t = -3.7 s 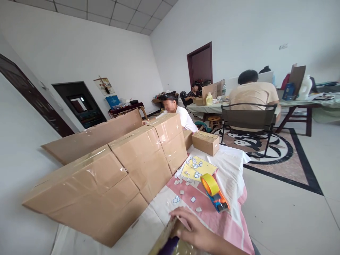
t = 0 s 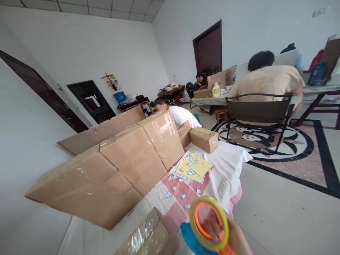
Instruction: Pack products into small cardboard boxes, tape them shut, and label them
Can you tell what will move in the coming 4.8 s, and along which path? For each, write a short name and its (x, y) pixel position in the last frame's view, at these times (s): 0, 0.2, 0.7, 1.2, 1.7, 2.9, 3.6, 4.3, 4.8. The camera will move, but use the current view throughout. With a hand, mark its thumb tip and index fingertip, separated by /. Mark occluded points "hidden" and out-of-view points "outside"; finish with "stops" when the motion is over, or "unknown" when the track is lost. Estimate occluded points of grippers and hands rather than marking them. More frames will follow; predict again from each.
small cardboard box: (149, 238) (149, 238) (149, 238) (149, 238) outside outside (143, 253) outside outside
orange and blue dispenser with yellow tape: (207, 228) (205, 220) (201, 206) (199, 196) (198, 193) stops
strip of clear tape: hidden hidden hidden (140, 246) (136, 250) outside hidden hidden hidden

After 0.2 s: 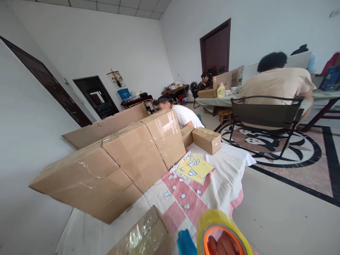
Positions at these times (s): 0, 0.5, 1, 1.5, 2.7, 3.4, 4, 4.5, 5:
small cardboard box: (143, 237) (143, 237) (143, 237) (134, 252) (138, 252) (145, 247) outside outside (137, 254)
orange and blue dispenser with yellow tape: (205, 222) (201, 208) (199, 197) (198, 195) stops
strip of clear tape: hidden hidden (138, 244) (134, 248) outside hidden hidden hidden hidden

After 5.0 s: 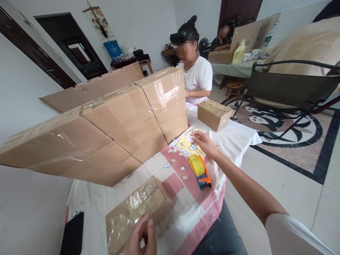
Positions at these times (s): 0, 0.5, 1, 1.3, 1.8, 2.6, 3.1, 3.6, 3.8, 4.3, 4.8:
small white label sticker: (193, 136) (185, 188) (180, 198) (177, 199) (134, 198) (126, 221) (123, 253) (138, 236) (141, 233) (175, 216) hidden
right hand: (192, 136)/(191, 137) (187, 192)/(183, 185) (181, 200)/(185, 206) (180, 201)/(182, 206) (202, 135)/(202, 135) (208, 195)/(200, 196) unknown

